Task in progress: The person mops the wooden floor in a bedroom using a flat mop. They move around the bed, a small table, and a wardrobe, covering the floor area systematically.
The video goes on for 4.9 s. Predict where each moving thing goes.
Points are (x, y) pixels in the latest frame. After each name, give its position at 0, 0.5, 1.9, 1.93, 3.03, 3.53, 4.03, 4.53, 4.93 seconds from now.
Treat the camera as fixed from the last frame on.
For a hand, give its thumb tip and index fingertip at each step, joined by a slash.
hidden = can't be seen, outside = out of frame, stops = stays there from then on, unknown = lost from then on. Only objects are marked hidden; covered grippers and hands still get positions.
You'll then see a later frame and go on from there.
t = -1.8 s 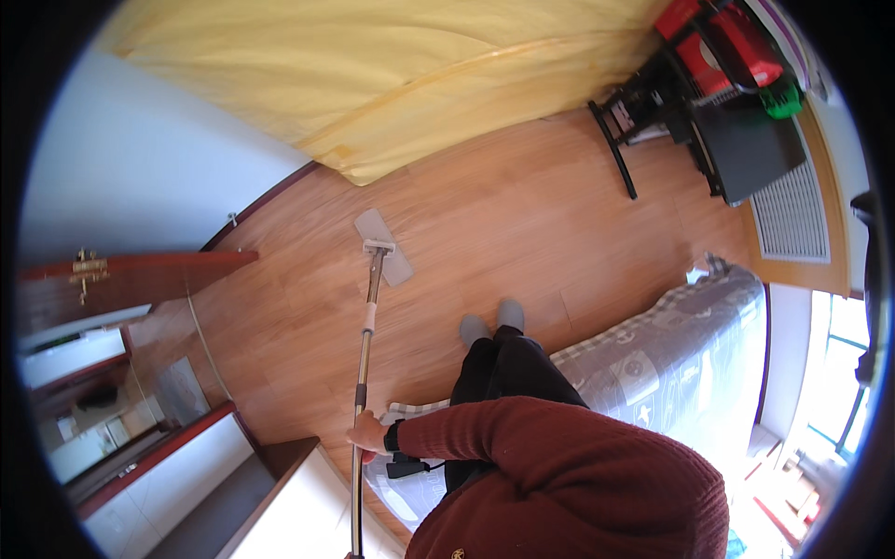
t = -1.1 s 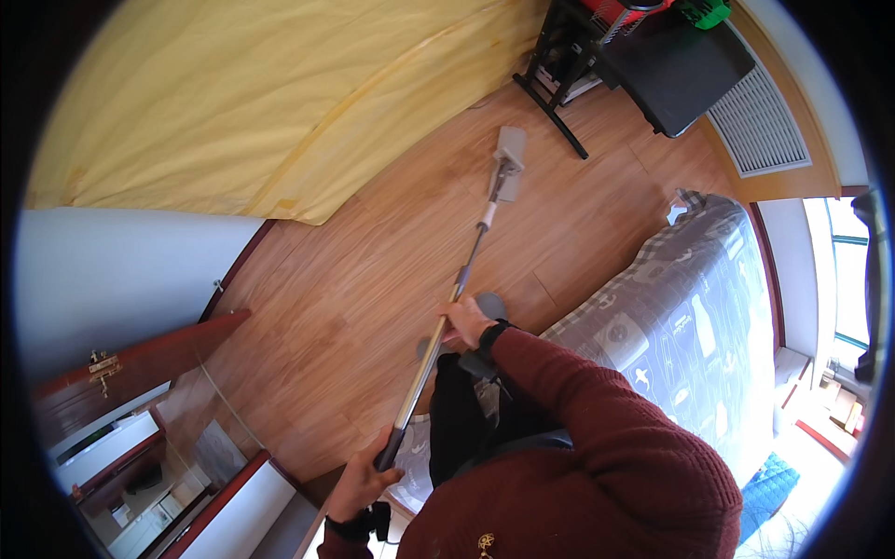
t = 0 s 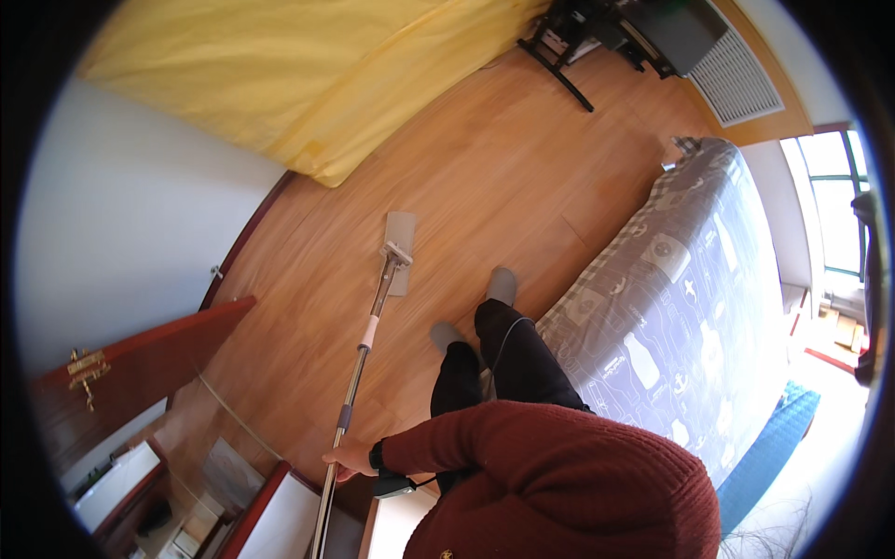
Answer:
flat mop with metal pole: (345, 415) (495, 223) (352, 407) (348, 409) (397, 359) (272, 405) (261, 375) (226, 402) (212, 427)
left hand: outside (378, 394)/(371, 367) (225, 501)/(218, 481) (221, 507)/(213, 487) (327, 487)/(330, 484) (300, 531)/(301, 521) (284, 502)/(286, 494) (247, 518)/(253, 497) (236, 513)/(257, 480)
right hand: (321, 454)/(327, 458) (445, 258)/(443, 264) (313, 419)/(316, 417) (303, 417)/(305, 419) (381, 366)/(387, 365) (281, 424)/(291, 413) (279, 382)/(283, 381) (258, 400)/(266, 407) (263, 426)/(269, 420)

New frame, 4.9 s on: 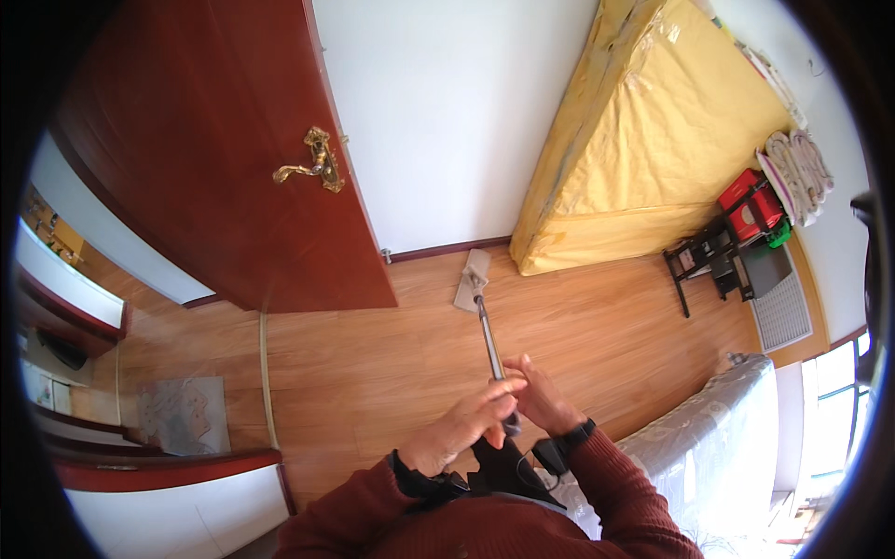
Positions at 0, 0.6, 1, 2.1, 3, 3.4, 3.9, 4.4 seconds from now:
flat mop with metal pole: (485, 324) (548, 356) (581, 336) (527, 275) (375, 304) (440, 327) (526, 383) (453, 325)
red-brown wooden door with brass handle: (224, 168) (224, 168) (206, 168) (173, 312) (190, 365) (192, 362) (187, 343) (175, 322)
left hand: (510, 398)/(521, 390) (363, 267)/(352, 229) (311, 179)/(284, 158) (212, 344)/(199, 330) (216, 422)/(212, 415) (208, 414)/(209, 413) (216, 412)/(219, 409) (223, 368)/(214, 344)
right hand: (522, 359)/(501, 366) (603, 443)/(606, 447) (656, 393)/(659, 391) (635, 284)/(641, 278) (437, 342)/(448, 344) (533, 343)/(540, 340) (643, 428)/(651, 423) (548, 362)/(556, 358)

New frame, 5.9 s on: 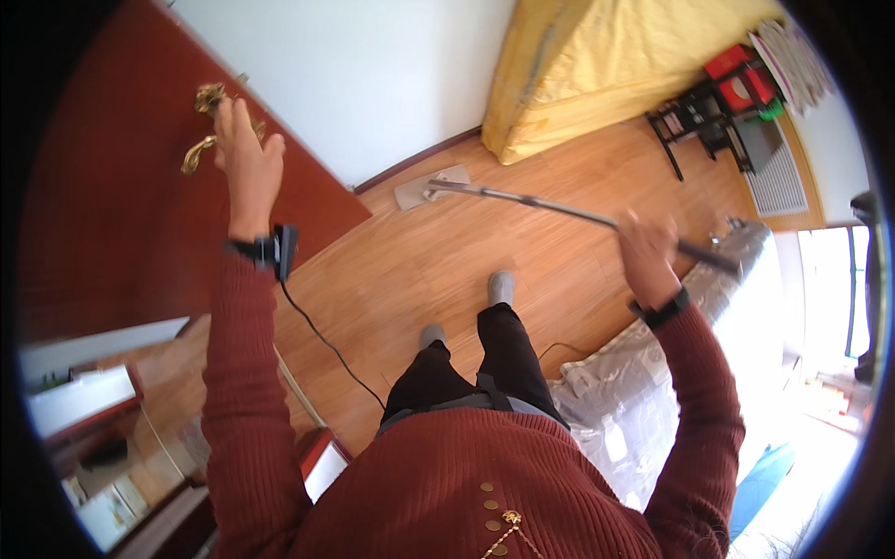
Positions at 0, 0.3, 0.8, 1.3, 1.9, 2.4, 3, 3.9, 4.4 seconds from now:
flat mop with metal pole: (566, 210) (395, 195) (372, 266) (404, 267) (609, 258) (566, 323) (396, 285) (489, 337) (530, 391)
left hand: (277, 125)/(239, 94) (452, 379)/(397, 186) (265, 436)/(254, 407) (313, 446)/(311, 412) (517, 296)/(540, 281) (445, 295)/(481, 291) (233, 386)/(248, 355) (309, 318)/(362, 316) (453, 340)/(478, 345)
right hand: (624, 232)/(628, 227) (387, 205)/(390, 190) (353, 298)/(347, 308) (368, 286)/(373, 286) (573, 255)/(569, 257) (524, 309)/(522, 309) (350, 277)/(348, 281) (442, 299)/(437, 302) (502, 349)/(496, 350)

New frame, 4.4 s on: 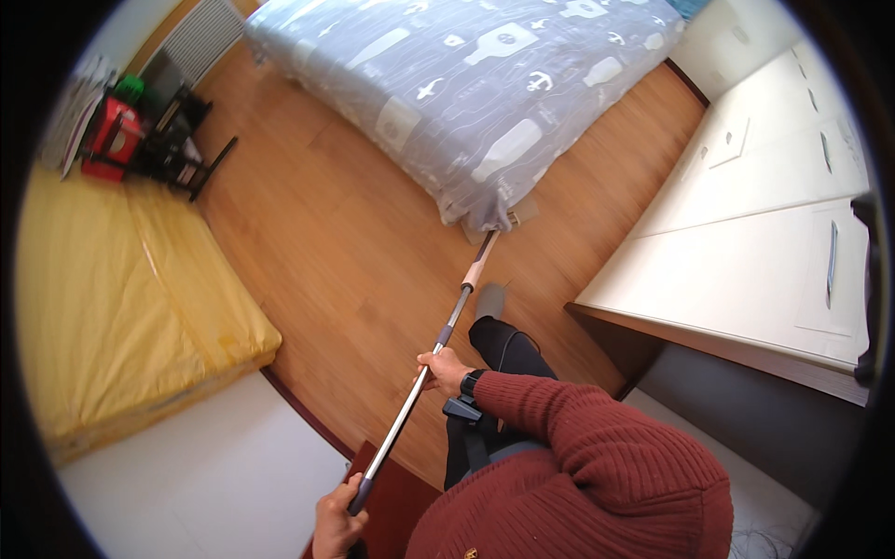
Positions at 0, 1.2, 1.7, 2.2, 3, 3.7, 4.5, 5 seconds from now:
flat mop with metal pole: (445, 335) (613, 107) (636, 90) (664, 72) (668, 56) (678, 64) (684, 66) (699, 78)
left hand: (362, 506)/(366, 480) (575, 156)/(568, 146) (629, 120)/(620, 115) (670, 92)/(662, 90) (676, 71)/(665, 68) (694, 76)/(678, 67) (700, 76)/(683, 70) (706, 81)/(696, 74)
right hand: (419, 356)/(421, 363) (576, 133)/(572, 141) (617, 107)/(615, 113) (647, 86)/(645, 92) (654, 70)/(653, 75) (662, 74)/(663, 82) (665, 74)/(667, 81) (682, 84)/(681, 93)

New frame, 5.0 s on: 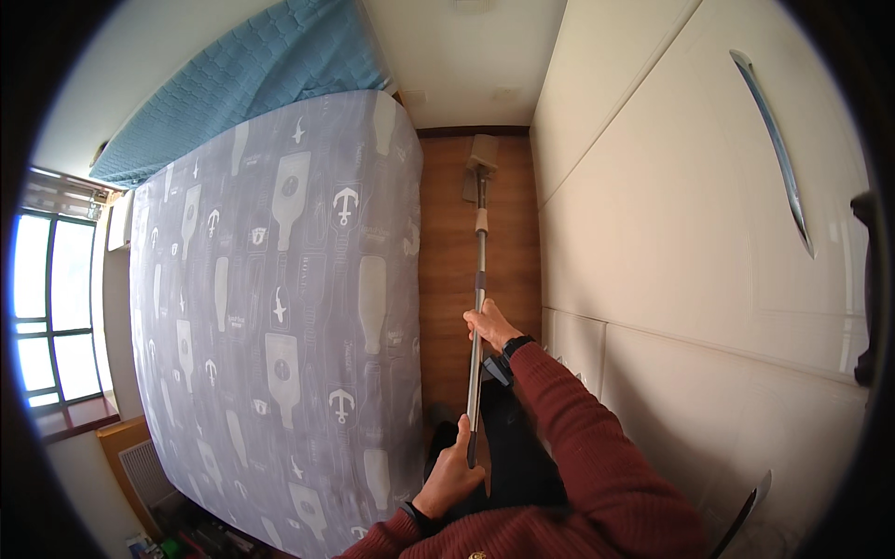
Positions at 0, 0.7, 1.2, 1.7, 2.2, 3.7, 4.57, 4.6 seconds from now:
flat mop with metal pole: (481, 281) (444, 419) (411, 497) (442, 348) (428, 448) (460, 461) outside outside
left hand: (476, 464)/(459, 414) (385, 549)/(387, 518) outside (424, 477)/(410, 446) (414, 557)/(402, 533) (441, 500)/(437, 468) outside outside
right hand: (466, 314)/(477, 310) (425, 433)/(435, 431) (394, 515)/(396, 520) (410, 400)/(439, 372) (407, 497)/(434, 471) outside outside outside

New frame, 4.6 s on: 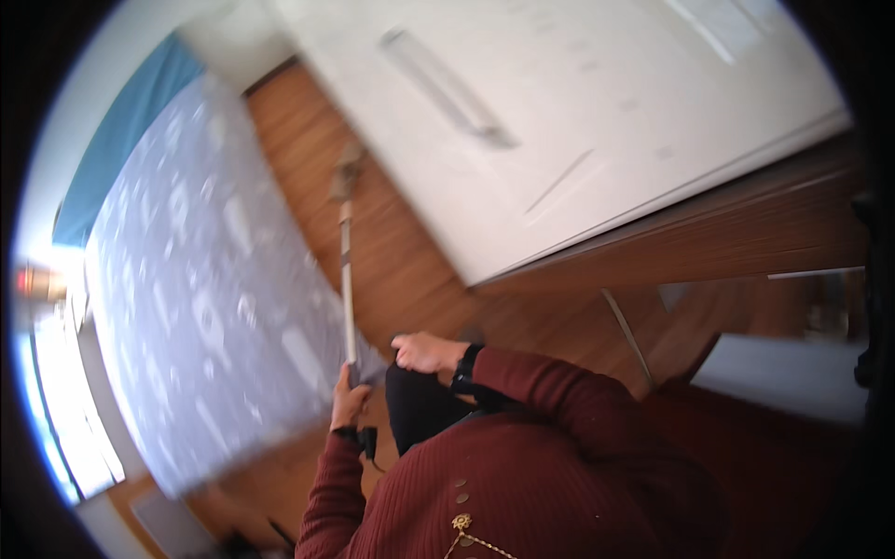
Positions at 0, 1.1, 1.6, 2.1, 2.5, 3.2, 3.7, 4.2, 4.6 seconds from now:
flat mop with metal pole: (347, 260) (476, 437) (414, 334) (536, 424) (594, 458) (654, 422) (589, 458) (661, 411) (720, 357)
left hand: (364, 389)/(351, 363) outside/(527, 557) (504, 426)/(474, 416) (645, 458)/(623, 465) (703, 432)/(686, 452) (760, 370)/(746, 389) (684, 401)/(669, 421) (743, 355)/(732, 371) (797, 323)/(791, 325)
right hand: (400, 356)/(405, 354) (481, 455)/(482, 445) (434, 357)/(433, 345) (566, 431)/(553, 411) (646, 422)/(626, 431) (683, 403)/(680, 399) (596, 436)/(598, 432) (667, 389)/(665, 382) (724, 342)/(723, 336)

